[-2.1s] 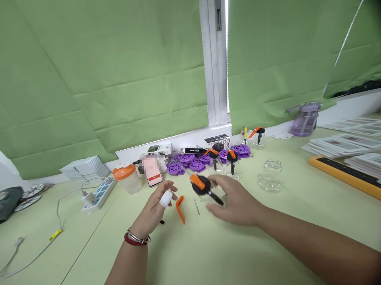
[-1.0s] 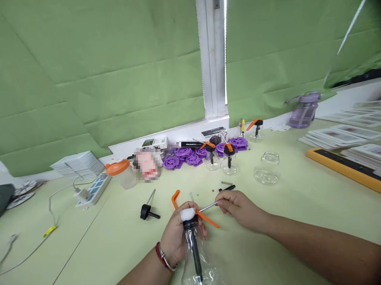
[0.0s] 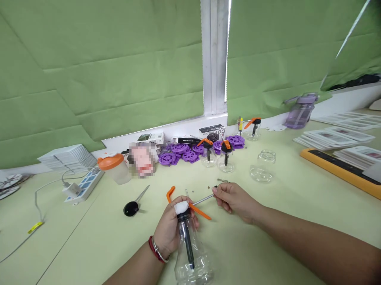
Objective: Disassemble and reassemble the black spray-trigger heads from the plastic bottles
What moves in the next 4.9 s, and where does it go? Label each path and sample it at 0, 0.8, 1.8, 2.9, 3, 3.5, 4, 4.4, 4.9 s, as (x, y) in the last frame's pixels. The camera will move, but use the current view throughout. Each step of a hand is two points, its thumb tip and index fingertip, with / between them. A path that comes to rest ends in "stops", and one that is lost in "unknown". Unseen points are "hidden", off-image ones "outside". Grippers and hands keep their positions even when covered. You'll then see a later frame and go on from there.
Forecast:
clear plastic bottle: (192, 257) (186, 254) (206, 220) (208, 222) (208, 221) (219, 218) (214, 221) (239, 188) (259, 178)
black spray head with metal nozzle: (184, 214) (178, 211) (178, 211) (191, 222) (192, 222) (202, 219) (196, 228) (179, 208) (180, 205)
orange trigger lever: (200, 212) (194, 208) (184, 190) (193, 194) (194, 193) (194, 212) (189, 231) (189, 232) (189, 223)
black L-shaped pump tube: (189, 245) (184, 241) (196, 215) (204, 219) (204, 219) (218, 218) (209, 219) (200, 197) (198, 194)
left hand: (189, 203)/(191, 205) (183, 200)/(186, 201) (181, 196)/(182, 209) (190, 205)/(186, 218) (193, 201)/(188, 216) (193, 224)/(186, 210) (210, 245)/(206, 209) (187, 202)/(189, 204) (178, 192)/(185, 209)
right hand: (213, 189)/(217, 198) (214, 190)/(212, 195) (209, 213)/(205, 209) (214, 226)/(204, 206) (217, 222)/(204, 206) (224, 225)/(214, 206) (224, 224)/(211, 212) (239, 195)/(237, 178) (255, 180)/(274, 157)

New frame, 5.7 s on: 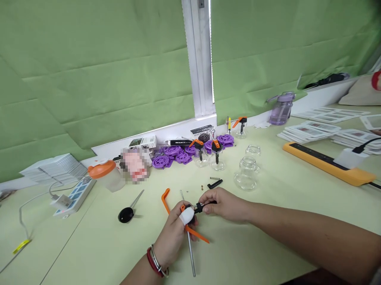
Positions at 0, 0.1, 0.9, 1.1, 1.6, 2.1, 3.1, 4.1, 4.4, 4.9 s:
black spray head with metal nozzle: (189, 212) (188, 210) (191, 204) (191, 204) (190, 203) (191, 203) (190, 202) (190, 202) (188, 200) (185, 214)
orange trigger lever: (197, 234) (200, 231) (204, 221) (204, 221) (203, 219) (204, 222) (202, 220) (202, 218) (200, 216) (192, 238)
black L-shaped pump tube: (204, 206) (203, 203) (203, 197) (203, 197) (203, 196) (203, 198) (204, 195) (204, 195) (204, 194) (208, 206)
left hand: (194, 208)/(195, 210) (196, 208)/(191, 202) (198, 203)/(196, 203) (198, 203)/(196, 203) (198, 201)/(196, 202) (198, 201)/(195, 202) (198, 201)/(195, 202) (196, 201)/(195, 202) (195, 200)/(195, 201) (197, 217)/(185, 216)
right hand: (203, 210)/(200, 207) (203, 207)/(199, 201) (201, 201)/(200, 195) (201, 201)/(200, 197) (201, 199)/(200, 196) (199, 201)/(197, 198) (200, 200)/(200, 196) (199, 199)/(199, 196) (200, 197)/(199, 188) (204, 214)/(207, 210)

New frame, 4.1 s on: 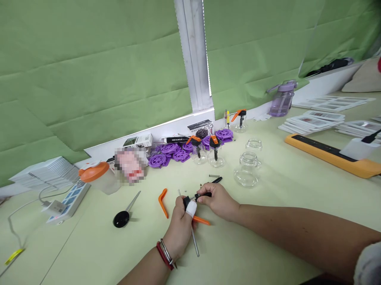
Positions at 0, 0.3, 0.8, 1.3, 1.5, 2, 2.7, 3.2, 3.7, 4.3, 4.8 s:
black spray head with metal nozzle: (188, 203) (186, 202) (183, 217) (182, 219) (182, 219) (182, 219) hidden hidden hidden hidden hidden
orange trigger lever: (201, 220) (199, 218) (190, 244) (191, 243) (190, 244) (190, 243) hidden hidden (188, 231) stops
black L-shaped pump tube: (203, 195) (203, 194) (207, 207) (208, 208) (208, 208) (206, 208) (215, 197) (217, 195) stops
small metal spring: hidden hidden hidden hidden hidden hidden hidden (208, 198) (205, 194) (199, 192) (203, 167)
left hand: (194, 202)/(193, 203) (193, 201)/(193, 202) (196, 220)/(183, 219) (191, 220)/(180, 222) (192, 221)/(181, 222) (190, 221)/(179, 224) (200, 205)/(204, 202) (201, 200)/(204, 206) (193, 196)/(199, 201) (189, 195)/(193, 198) (196, 170)/(200, 169)
right hand: (198, 200)/(198, 197) (199, 198)/(197, 188) (203, 215)/(207, 211) (200, 181)/(198, 185) (195, 193)/(196, 197) (205, 217)/(204, 211) (217, 199)/(213, 200) (219, 196)/(216, 196) (217, 195)/(214, 191) (208, 204)/(212, 211) (214, 177)/(211, 180)

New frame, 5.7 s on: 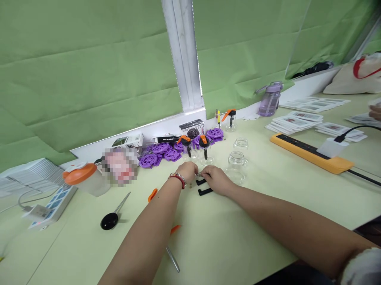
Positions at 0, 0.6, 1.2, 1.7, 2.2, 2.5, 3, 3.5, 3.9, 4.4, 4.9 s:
black spray head with metal nozzle: hidden hidden hidden hidden hidden hidden (161, 225) (162, 225) (177, 220) (180, 213) (174, 224)
orange trigger lever: (175, 230) (175, 230) (175, 230) (175, 230) (175, 230) (175, 230) (175, 230) (177, 230) (186, 245) (170, 225) (157, 235)
left hand: (192, 177)/(197, 175) (189, 182)/(194, 181) (194, 180)/(197, 179) (195, 173)/(198, 173) (193, 178)/(200, 175) (193, 180)/(201, 176) (185, 171)/(192, 167) (166, 229)/(158, 230) (175, 231)/(177, 218) (180, 223)/(180, 201) (169, 236)/(176, 219)
right hand: (204, 174)/(202, 179) (209, 181)/(203, 180) (209, 183)/(203, 179) (210, 183)/(202, 178) (208, 182)/(203, 178) (207, 182)/(202, 178) (207, 189)/(205, 191) (200, 194)/(197, 193) (187, 215)/(193, 226) (183, 192)/(186, 206) (168, 198)/(178, 203)

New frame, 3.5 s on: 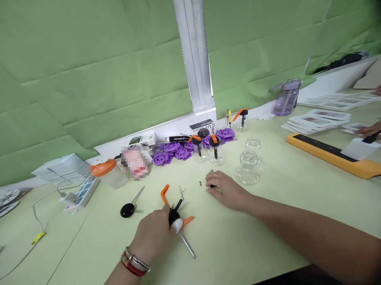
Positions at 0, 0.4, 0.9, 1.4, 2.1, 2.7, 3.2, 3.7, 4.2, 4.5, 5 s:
black spray head with metal nozzle: (174, 217) (188, 214) (190, 207) (184, 216) (156, 195) (163, 194) (177, 164) (177, 167) (124, 203) (121, 208) (117, 214)
orange trigger lever: (188, 221) (196, 235) (181, 215) (170, 222) (144, 216) (162, 215) (154, 196) (158, 197) (154, 196) stops
thin metal pin: hidden hidden hidden (187, 201) (182, 196) (175, 200) (168, 205) stops
left hand: (177, 220)/(170, 220) (185, 222)/(187, 211) (191, 215)/(190, 196) (181, 226)/(187, 210) (156, 200)/(157, 186) (167, 200)/(164, 186) (156, 197)/(157, 188) (154, 190)/(154, 185) (123, 190)/(120, 182) unknown
right hand: (209, 190)/(207, 190) (197, 209)/(203, 219) (193, 187)/(196, 201) (179, 191)/(188, 197) (172, 190)/(178, 192) (161, 199)/(162, 191) (179, 168)/(173, 165) (180, 172)/(174, 167) (169, 195)/(156, 185) (209, 147)/(216, 131) (212, 153)/(217, 144)

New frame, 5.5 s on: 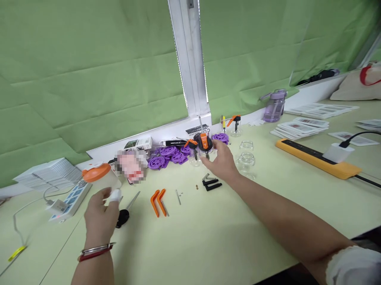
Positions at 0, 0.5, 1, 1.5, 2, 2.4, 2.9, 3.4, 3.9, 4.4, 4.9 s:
clear spray bottle with black head and orange trigger: (207, 150) (181, 226) (184, 242) (181, 242) (180, 240) (180, 242) (168, 235) (166, 230) stops
left hand: (118, 192)/(112, 189) (182, 201)/(176, 185) (184, 210)/(188, 201) (181, 206)/(186, 200) (180, 206)/(184, 200) (180, 205)/(184, 199) (165, 198)/(172, 194) (159, 196)/(166, 193) stops
right hand: (203, 157)/(208, 143) (192, 208)/(194, 207) (204, 184)/(212, 197) (204, 185)/(207, 198) (202, 187)/(204, 191) (202, 190)/(204, 192) (203, 193)/(203, 197) (201, 188)/(200, 189) (202, 190)/(195, 176) (210, 188)/(200, 175) (214, 188)/(204, 174)

